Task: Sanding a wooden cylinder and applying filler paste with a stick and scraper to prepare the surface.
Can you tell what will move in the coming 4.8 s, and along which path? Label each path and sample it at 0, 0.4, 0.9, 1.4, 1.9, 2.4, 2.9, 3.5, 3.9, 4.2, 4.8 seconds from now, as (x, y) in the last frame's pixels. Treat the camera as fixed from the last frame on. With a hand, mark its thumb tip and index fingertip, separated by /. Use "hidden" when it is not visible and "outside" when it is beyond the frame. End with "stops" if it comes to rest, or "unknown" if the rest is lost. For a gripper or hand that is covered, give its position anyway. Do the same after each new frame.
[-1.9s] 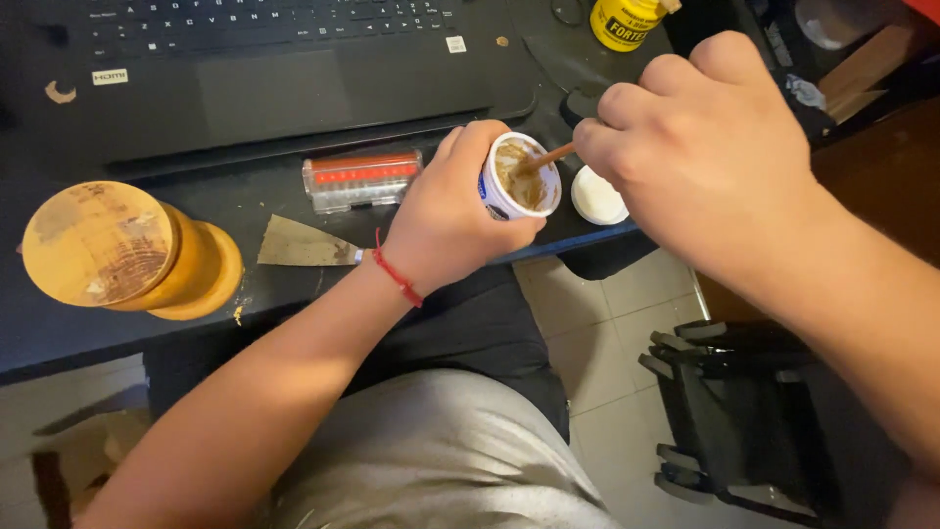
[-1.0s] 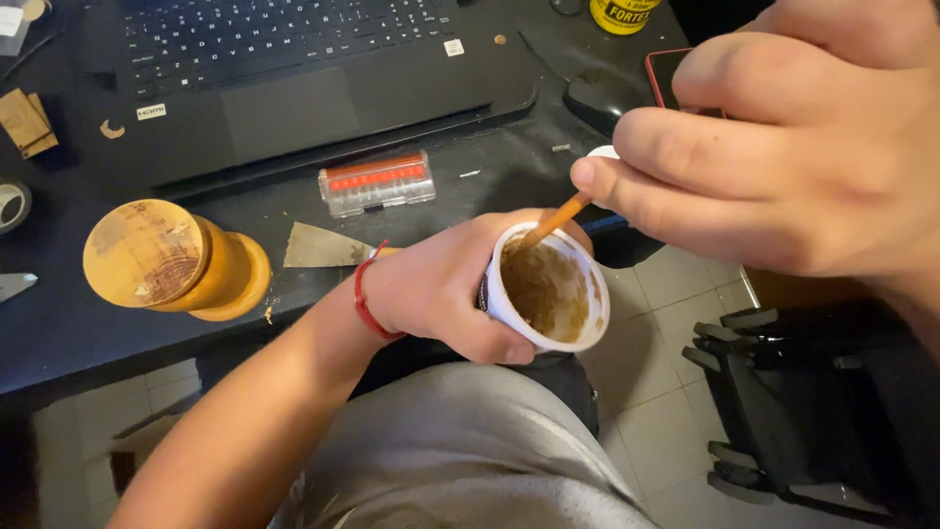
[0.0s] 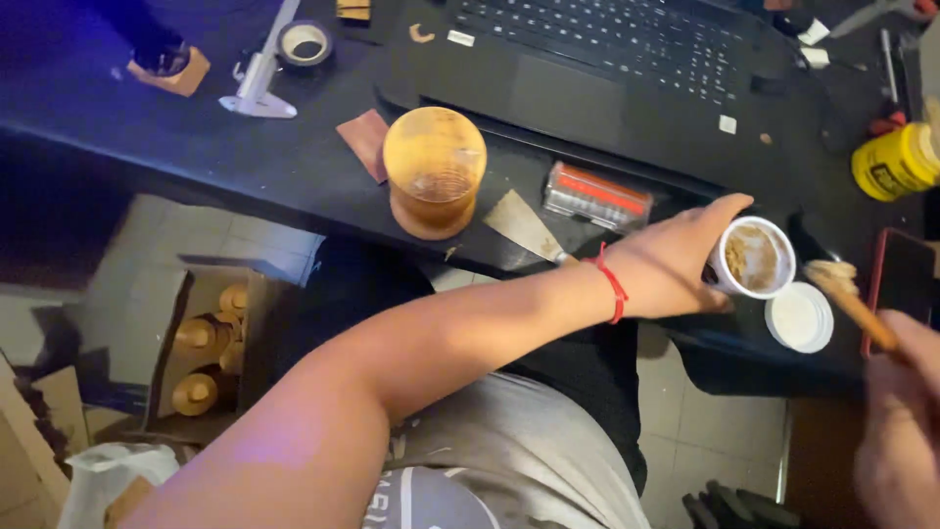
white and blue filler tub: (749, 257) (463, 208) stops
orange pencil-like stick: (736, 244) (594, 188) (476, 132) (470, 139) (477, 137) (469, 130) (489, 132) (495, 128) (477, 132) stops
left hand: (729, 309)/(749, 206) (469, 288)/(470, 276) (424, 231)/(395, 109) (423, 229)/(398, 111) (423, 231)/(395, 110) (423, 230)/(393, 109) stops

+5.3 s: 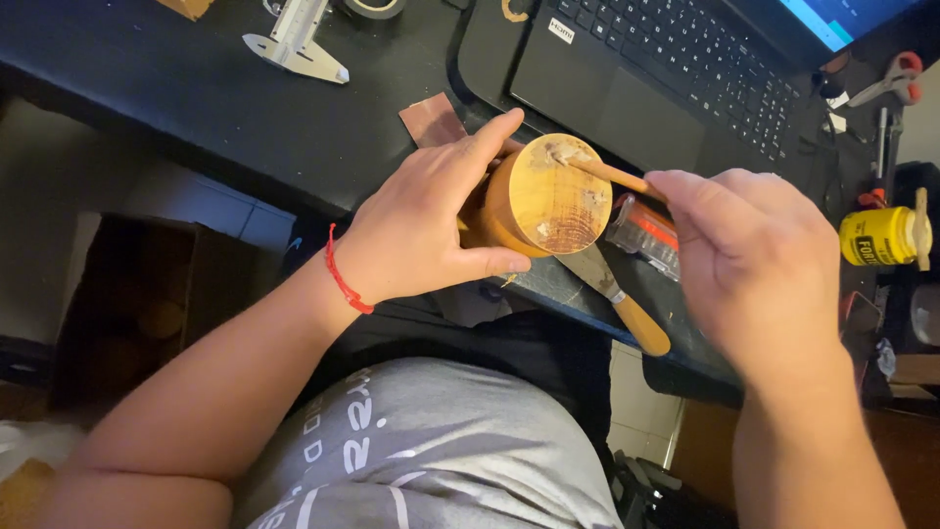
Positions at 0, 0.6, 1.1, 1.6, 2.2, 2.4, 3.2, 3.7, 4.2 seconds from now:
orange pencil-like stick: (615, 175) (647, 176) (613, 171) (642, 167) (633, 175) (644, 159) (630, 175) (632, 157) (619, 184)
right hand: (690, 190)/(661, 183) (716, 175)/(689, 180) (680, 185)/(659, 179) (708, 165)/(687, 171) (702, 164)/(684, 171) (701, 158)/(694, 162) (687, 183)/(673, 183) (696, 160)/(681, 163) (672, 185)/(662, 182)

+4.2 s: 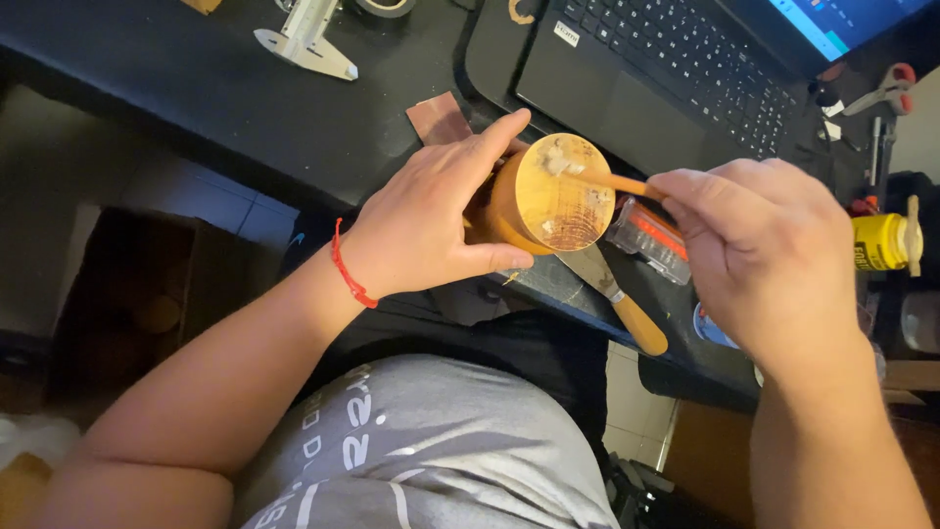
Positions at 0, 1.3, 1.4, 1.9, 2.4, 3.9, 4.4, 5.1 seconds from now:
orange pencil-like stick: (623, 184) outside outside outside (898, 429) (914, 366) outside (860, 380)
round white tub lid: (773, 372) (773, 372) (773, 372) (773, 372) (779, 368) (804, 331) (814, 333) (814, 333)
metal scraper with wooden handle: (613, 292) (613, 292) (613, 292) (613, 292) (613, 292) (613, 292) (613, 292) (645, 296)
left hand: (530, 267)/(530, 120) (508, 261)/(526, 125) (510, 260)/(528, 124) (528, 262)/(538, 141) (518, 262)/(525, 154) (526, 273)/(546, 142) (529, 272)/(513, 134) (558, 274)/(578, 142)
right hand: (675, 185)/(666, 182) outside outside (883, 422)/(880, 392) (776, 397)/(875, 381) (847, 352)/(835, 326) (856, 369)/(865, 340) (659, 347)/(653, 294)

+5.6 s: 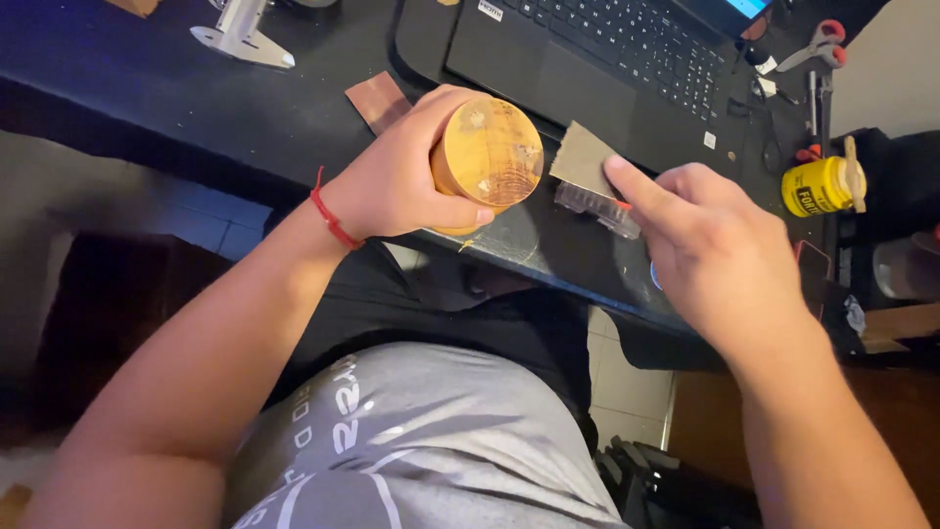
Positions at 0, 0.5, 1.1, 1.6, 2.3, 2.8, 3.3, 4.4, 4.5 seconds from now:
metal scraper with wooden handle: (609, 179) (579, 169) (597, 161) (587, 167) (594, 156) (584, 157) (583, 140) (544, 169) (541, 170)
right hand: (646, 212)/(613, 169) (602, 207)/(579, 161) (656, 204)/(600, 152) (650, 218)/(586, 161) (641, 202)/(596, 154) (644, 206)/(588, 154) (648, 180)/(591, 132) (633, 215)/(552, 162) (621, 215)/(548, 165)

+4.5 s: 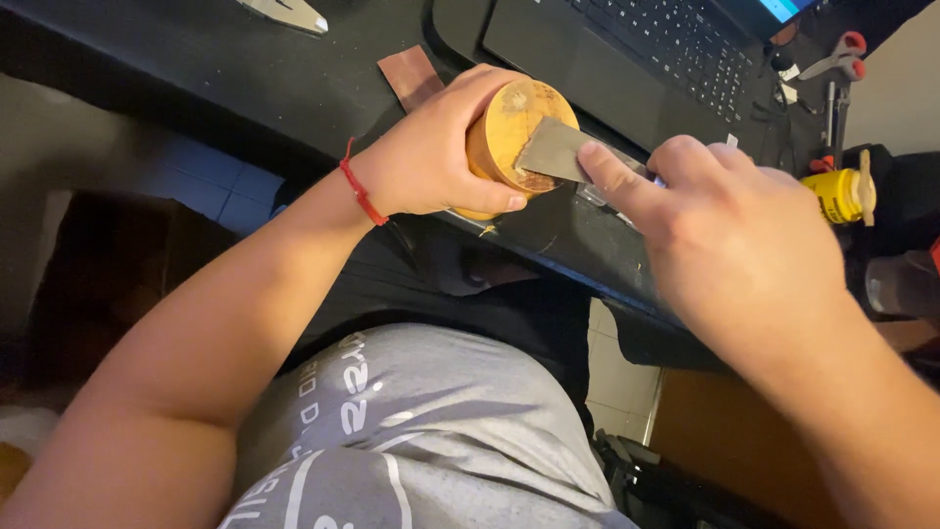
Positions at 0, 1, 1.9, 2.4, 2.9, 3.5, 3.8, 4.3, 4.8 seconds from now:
metal scraper with wooden handle: (585, 157) (584, 175) (572, 164) (600, 211) (592, 213) (564, 190) (557, 199) (588, 97) (589, 117)
right hand: (666, 208)/(596, 152) (666, 254)/(600, 173) (653, 229)/(596, 164) (677, 252)/(604, 211) (666, 252)/(597, 213) (643, 238)/(570, 191) (634, 248)/(568, 198) (649, 151)/(597, 94) (644, 176)/(598, 110)

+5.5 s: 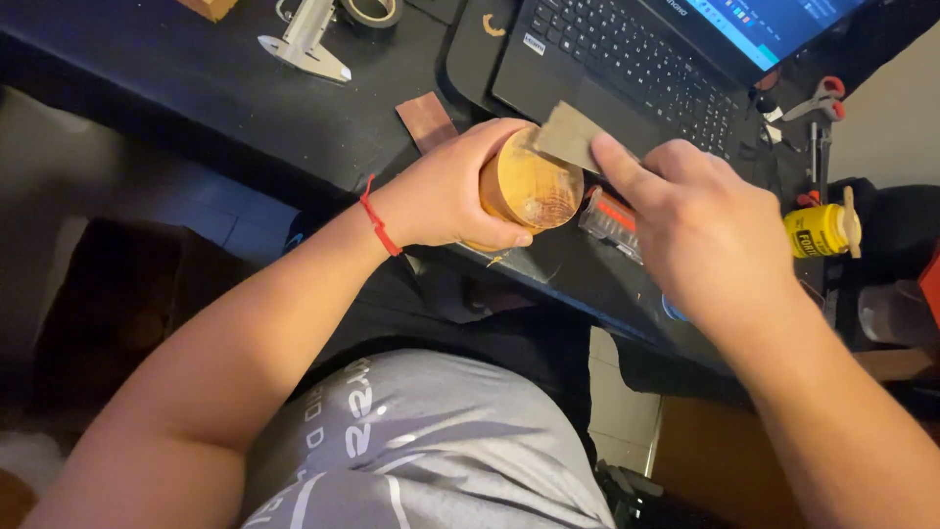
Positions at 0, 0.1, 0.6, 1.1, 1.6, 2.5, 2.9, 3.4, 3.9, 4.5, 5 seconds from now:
metal scraper with wooden handle: (590, 147) (574, 146) (573, 148) (586, 165) (594, 153) (598, 158) (631, 173) (592, 151) (653, 202) (673, 308) (634, 311)
left hand: (527, 238)/(543, 138) (528, 239)/(542, 137) (528, 241)/(543, 138) (526, 239)/(544, 142) (526, 244)/(543, 143) (527, 245)/(542, 143) (527, 241)/(543, 142) (527, 244)/(542, 143) (527, 239)/(546, 139) (536, 239)/(547, 142) (540, 255)/(544, 152)
right hand: (657, 208)/(604, 141) (642, 208)/(588, 141) (642, 205)/(589, 141) (661, 178)/(565, 161) (681, 169)/(572, 152) (706, 169)/(584, 157) (748, 186)/(617, 171) (698, 164)/(581, 153) (674, 236)/(631, 215) (692, 321)/(643, 300) (640, 333)/(643, 265)

